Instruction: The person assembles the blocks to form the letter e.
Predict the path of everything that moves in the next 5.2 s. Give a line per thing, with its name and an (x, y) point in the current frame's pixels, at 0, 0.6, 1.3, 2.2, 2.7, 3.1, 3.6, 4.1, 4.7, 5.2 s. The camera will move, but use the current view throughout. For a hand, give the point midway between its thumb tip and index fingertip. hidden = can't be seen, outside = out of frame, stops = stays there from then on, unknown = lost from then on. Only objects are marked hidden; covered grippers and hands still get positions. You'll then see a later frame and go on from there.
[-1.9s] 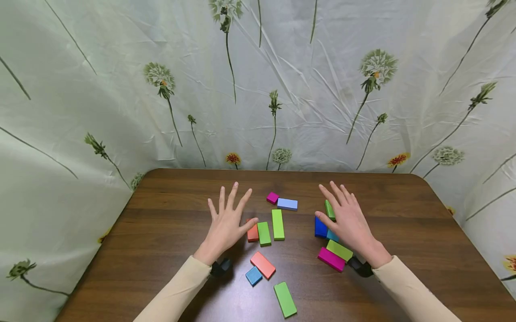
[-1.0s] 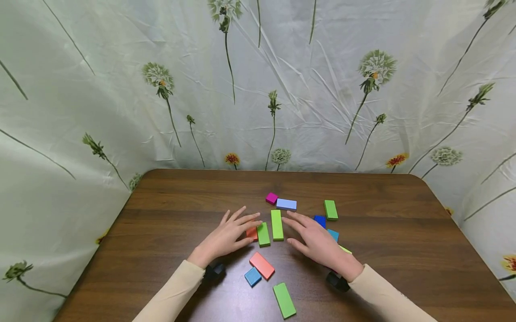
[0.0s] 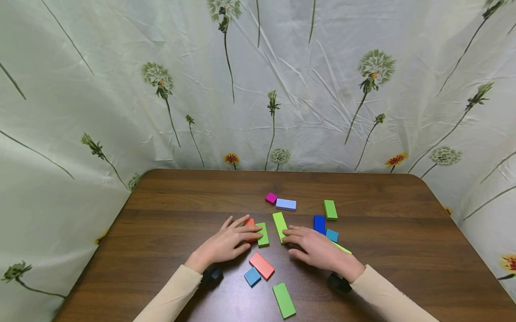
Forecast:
green rectangular block: (263, 234) (263, 235) (264, 240) (266, 239) (272, 238) (272, 237) (275, 237) stops
long lime green block: (281, 227) (287, 230) (297, 236) (305, 239) stops
left hand: (253, 241) (256, 238) (260, 241) (262, 240) (267, 238) (270, 239) (270, 239) (274, 240) (263, 231) (251, 231)
right hand: (283, 248) (284, 245) (297, 247) (311, 246) (312, 243) (310, 242) (308, 241) (308, 241) (313, 231) (317, 228)

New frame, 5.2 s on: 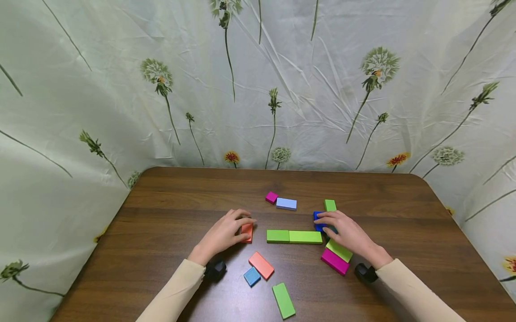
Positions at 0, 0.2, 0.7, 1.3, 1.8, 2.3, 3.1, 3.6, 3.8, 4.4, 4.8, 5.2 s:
left hand: (251, 230) (251, 231) (251, 232) (250, 232) (266, 241) (289, 253) unknown
right hand: (318, 228) (318, 229) (314, 229) (313, 230) (313, 228) (313, 228) (316, 228) (316, 228) (315, 227) (307, 213) (303, 208) (298, 208)

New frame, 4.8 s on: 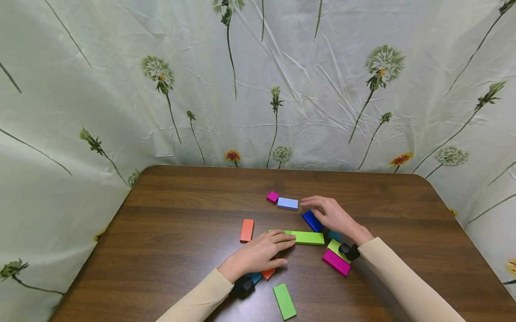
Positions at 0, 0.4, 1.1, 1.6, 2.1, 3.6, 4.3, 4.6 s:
right hand: (305, 209) (300, 208) (302, 212) (303, 213) (304, 213) (281, 201) (285, 202) (286, 203)

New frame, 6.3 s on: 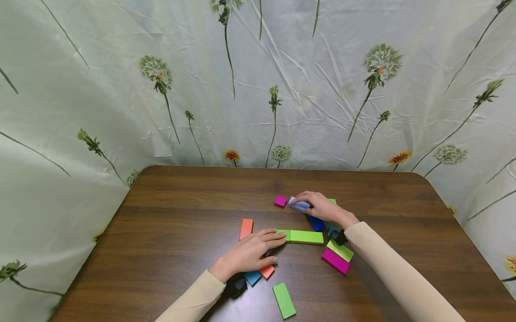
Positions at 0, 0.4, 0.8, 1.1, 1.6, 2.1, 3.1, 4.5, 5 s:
right hand: (297, 207) (288, 204) (285, 206) (288, 205) (291, 206) (293, 206) (289, 206) (312, 219) (312, 218)

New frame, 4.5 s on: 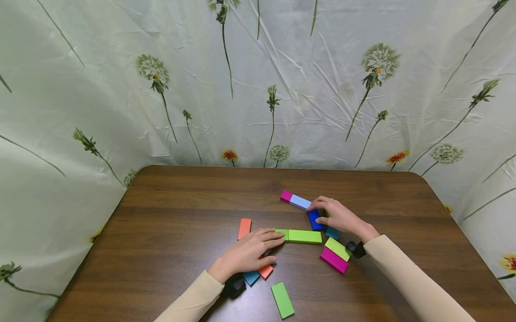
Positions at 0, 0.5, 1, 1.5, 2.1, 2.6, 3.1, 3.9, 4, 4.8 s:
orange rectangular block: (244, 228) (244, 228) (244, 228) (244, 228) (245, 230) (251, 223) (253, 219) (261, 212) (263, 211) (270, 209)
left hand: (279, 251) (280, 249) (265, 240) (247, 235) (245, 233) (252, 229) (255, 225) (261, 216) (263, 214) (280, 205)
right hand: (310, 218) (310, 218) (313, 226) (315, 239) (316, 244) unknown

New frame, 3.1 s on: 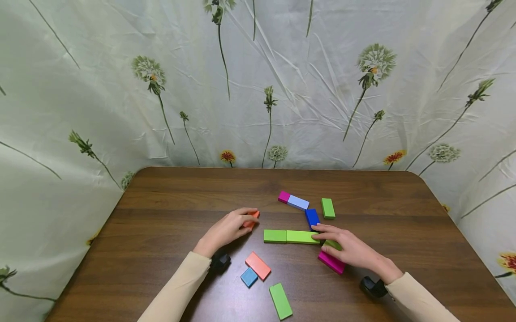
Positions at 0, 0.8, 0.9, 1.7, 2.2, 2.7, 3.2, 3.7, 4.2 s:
orange rectangular block: (251, 220) (259, 213) (261, 212) (268, 210) (266, 210) (264, 211) (262, 212) (262, 207) (266, 202)
left hand: (253, 226) (259, 217) (261, 215) (277, 206) (277, 208) (277, 207) (265, 214) (261, 211) (265, 205)

